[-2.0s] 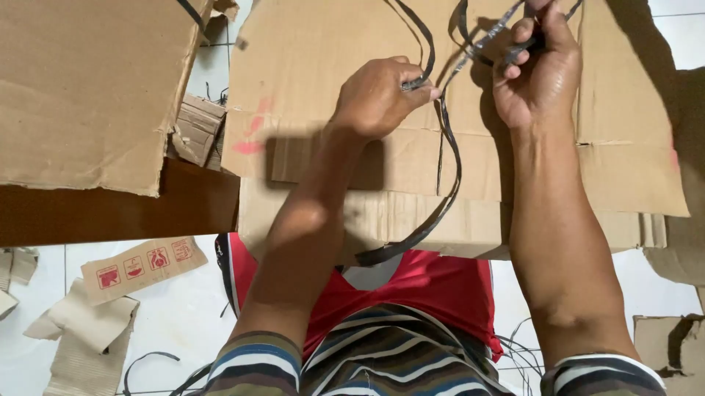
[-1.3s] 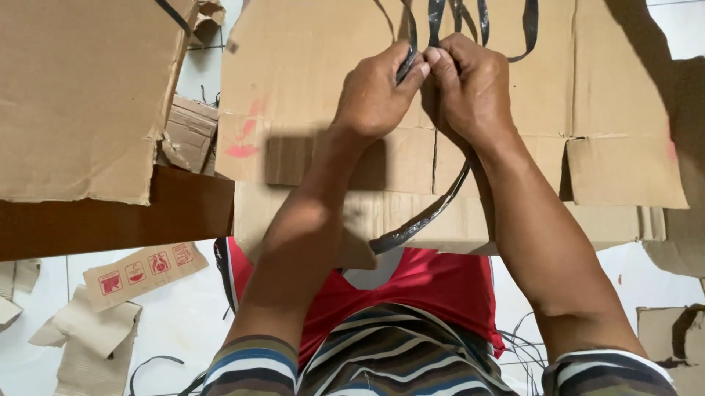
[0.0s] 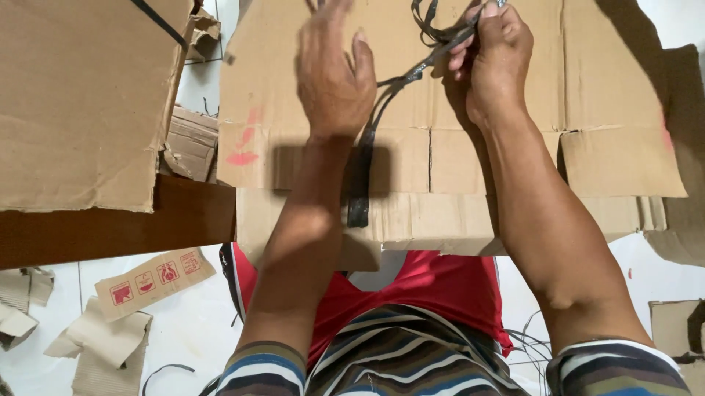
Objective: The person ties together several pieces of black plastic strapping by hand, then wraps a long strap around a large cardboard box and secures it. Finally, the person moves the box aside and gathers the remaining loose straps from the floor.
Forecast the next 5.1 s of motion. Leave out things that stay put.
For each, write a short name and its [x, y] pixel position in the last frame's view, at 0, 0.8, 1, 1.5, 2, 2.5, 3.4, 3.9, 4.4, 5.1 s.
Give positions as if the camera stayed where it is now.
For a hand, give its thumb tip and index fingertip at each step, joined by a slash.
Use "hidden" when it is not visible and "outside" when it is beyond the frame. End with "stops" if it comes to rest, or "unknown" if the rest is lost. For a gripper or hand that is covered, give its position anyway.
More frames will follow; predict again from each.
long black plastic strap: [424, 64] [425, 40] [420, 33] [441, 11] [429, 12] [418, 34] [419, 8] [415, 49] [416, 63] [373, 90]
left hand: [359, 39]/outside [428, 66]/[418, 80] [413, 64]/[408, 78] [328, 25]/[344, 51] [296, 32]/[316, 43] [415, 53]/[403, 63] [424, 63]/[414, 74] [405, 40]/[406, 47] [406, 46]/[399, 59] outside
right hand: [491, 2]/[472, 23] outside/[487, 19] [412, 65]/[391, 46] outside/[513, 22] outside/[527, 7] [456, 22]/[450, 41] [487, 6]/[479, 26] [426, 74]/[427, 100] outside [385, 78]/[390, 81]

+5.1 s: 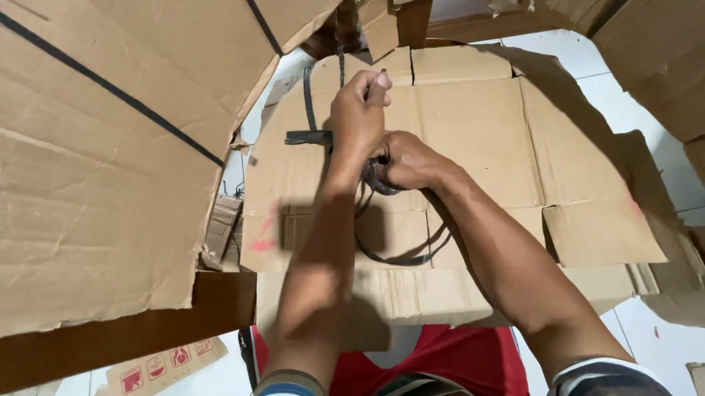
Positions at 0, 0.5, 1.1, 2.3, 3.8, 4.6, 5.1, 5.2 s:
long black plastic strap: [377, 181] [392, 174] [399, 176] [397, 167] stops
left hand: [380, 78]/[389, 89] [393, 87]/[400, 95] [385, 96]/[392, 106] [368, 91]/[378, 100] [386, 92]/[389, 100] [393, 93]/[396, 106] stops
right hand: [386, 169]/[391, 173] [396, 94]/[383, 94] [468, 57]/[466, 76] [537, 41]/[516, 70] [422, 91]/[417, 61] [419, 92]/[424, 94] stops

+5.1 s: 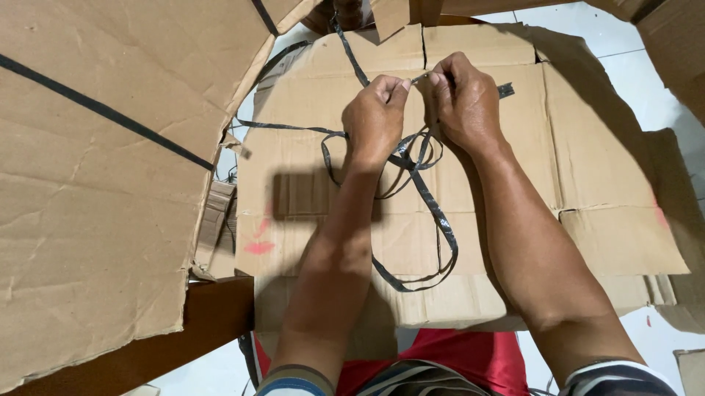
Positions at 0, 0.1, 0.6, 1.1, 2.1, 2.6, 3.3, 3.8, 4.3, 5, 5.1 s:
long black plastic strap: [405, 163] [405, 163] [405, 162] [407, 161] [411, 148] [425, 146] [430, 144] [430, 139] stops
left hand: [406, 82]/[406, 96] [406, 81]/[406, 96] [407, 86]/[407, 97] [407, 86]/[407, 98] [361, 40]/[369, 43] [395, 7]/[396, 24] [380, 21]/[384, 25] [445, 23]/[450, 26] [469, 46]/[466, 52] outside outside
right hand: [436, 74]/[440, 81] [436, 74]/[440, 82] [437, 71]/[441, 79] [439, 69]/[442, 80] [444, 66]/[441, 58] [444, 68]/[438, 64] [442, 68]/[436, 65] [458, 46]/[479, 7] [474, 38]/[468, 33] [475, 40]/[467, 40] [475, 40]/[466, 40]

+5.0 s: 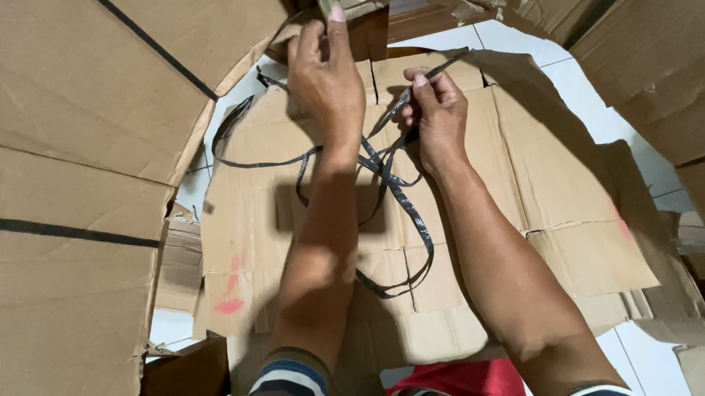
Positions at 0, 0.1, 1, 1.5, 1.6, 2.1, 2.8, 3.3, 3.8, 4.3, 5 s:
long black plastic strap: [383, 173] [383, 173] [381, 168] [377, 166] [379, 166] [382, 172] [373, 170] [374, 170] [374, 168] [369, 164] [367, 163]
left hand: [338, 18]/[335, 26] [335, 22]/[334, 29] [318, 25]/[294, 20] [338, 23]/[347, 52] [381, 41]/[381, 66] [370, 58]/[380, 61] [309, 52]/[309, 49] [326, 43]/[328, 34] [311, 45]/[312, 45] [370, 96]/[372, 105] [285, 60]/[292, 56]
right hand: [416, 77]/[409, 77] [416, 77]/[407, 77] [416, 78]/[406, 78] [413, 77]/[398, 82] [412, 79]/[397, 85] [396, 92]/[386, 92] [404, 86]/[397, 84] [401, 91]/[391, 86] [398, 91]/[389, 89] [378, 104]/[384, 63] [394, 92]/[389, 79]

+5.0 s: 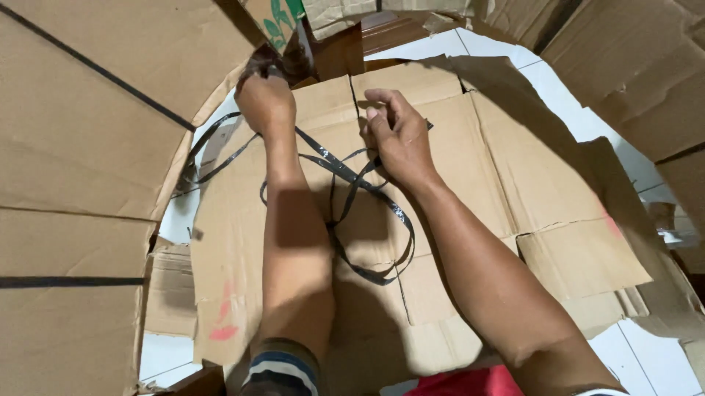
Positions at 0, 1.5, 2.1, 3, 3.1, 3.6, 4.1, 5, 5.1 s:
long black plastic strap: [352, 178] [358, 168] [361, 167] [368, 178] [366, 176] [374, 174] stops
left hand: [264, 83]/[272, 77] [300, 63]/[311, 53] [305, 69]/[304, 74] [352, 90]/[366, 85] [351, 85]/[354, 108] [338, 86]/[350, 93] [348, 88]/[358, 99] [338, 94]/[332, 107] [336, 94]/[334, 108]
right hand: [371, 109]/[366, 97] [380, 54]/[380, 58] [378, 117]/[372, 117] [352, 108]/[345, 106] [365, 96]/[354, 90] [354, 75]/[348, 100] [359, 91]/[334, 78] [347, 85]/[328, 87] [346, 89]/[336, 108]

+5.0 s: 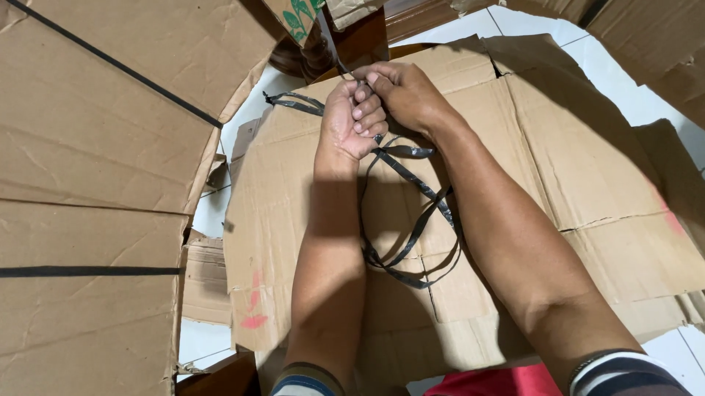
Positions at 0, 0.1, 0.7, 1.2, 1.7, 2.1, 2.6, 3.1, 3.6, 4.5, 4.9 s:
long black plastic strap: [401, 168] [401, 169] [395, 163] [392, 163] [380, 162] stops
left hand: [363, 84]/[357, 97] [361, 84]/[359, 98] [361, 67]/[362, 76] [363, 64]/[360, 78] [339, 69]/[342, 85] [351, 69]/[351, 78] [367, 79]/[371, 85] [362, 72]/[357, 40] [355, 57]/[361, 54] [346, 53]/[354, 56] [345, 54]/[347, 55]
right hand: [371, 74]/[352, 77] [370, 78]/[360, 99] [410, 40]/[409, 49] [416, 40]/[421, 39] [427, 36]/[435, 37] [383, 64]/[382, 84] [379, 54]/[364, 57] [379, 69]/[359, 69] [384, 63]/[374, 65] [383, 50]/[376, 62] [399, 46]/[393, 53]

